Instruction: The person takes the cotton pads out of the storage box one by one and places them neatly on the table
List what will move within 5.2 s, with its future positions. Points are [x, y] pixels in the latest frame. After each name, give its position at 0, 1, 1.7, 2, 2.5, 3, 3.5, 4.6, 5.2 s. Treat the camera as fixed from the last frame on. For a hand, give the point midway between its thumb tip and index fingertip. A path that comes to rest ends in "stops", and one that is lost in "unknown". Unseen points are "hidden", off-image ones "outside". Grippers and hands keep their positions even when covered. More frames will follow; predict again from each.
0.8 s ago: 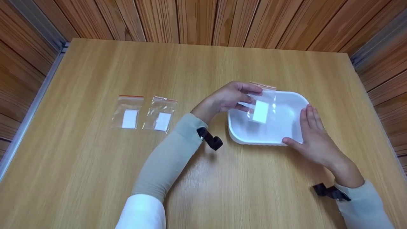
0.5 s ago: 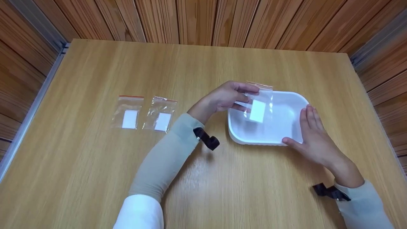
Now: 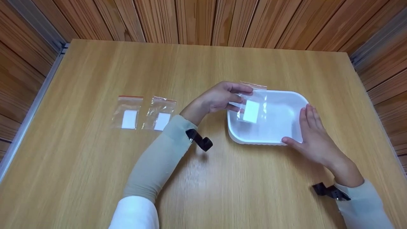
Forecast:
cotton pad in clear zip bag: [252, 106] [237, 105] [227, 105] [221, 106] [215, 107] [205, 109] [200, 111] [197, 116] [194, 116]
left hand: [251, 97] [236, 96] [226, 96] [221, 98] [214, 98] [204, 101] [198, 103] [196, 107] [198, 109]

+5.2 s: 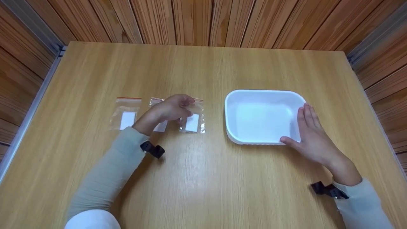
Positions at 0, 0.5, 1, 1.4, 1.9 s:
left hand: [196, 109] [200, 106] [200, 103] [198, 94] [199, 84]
right hand: [294, 125] [294, 125] [294, 125] [294, 124] [294, 114]

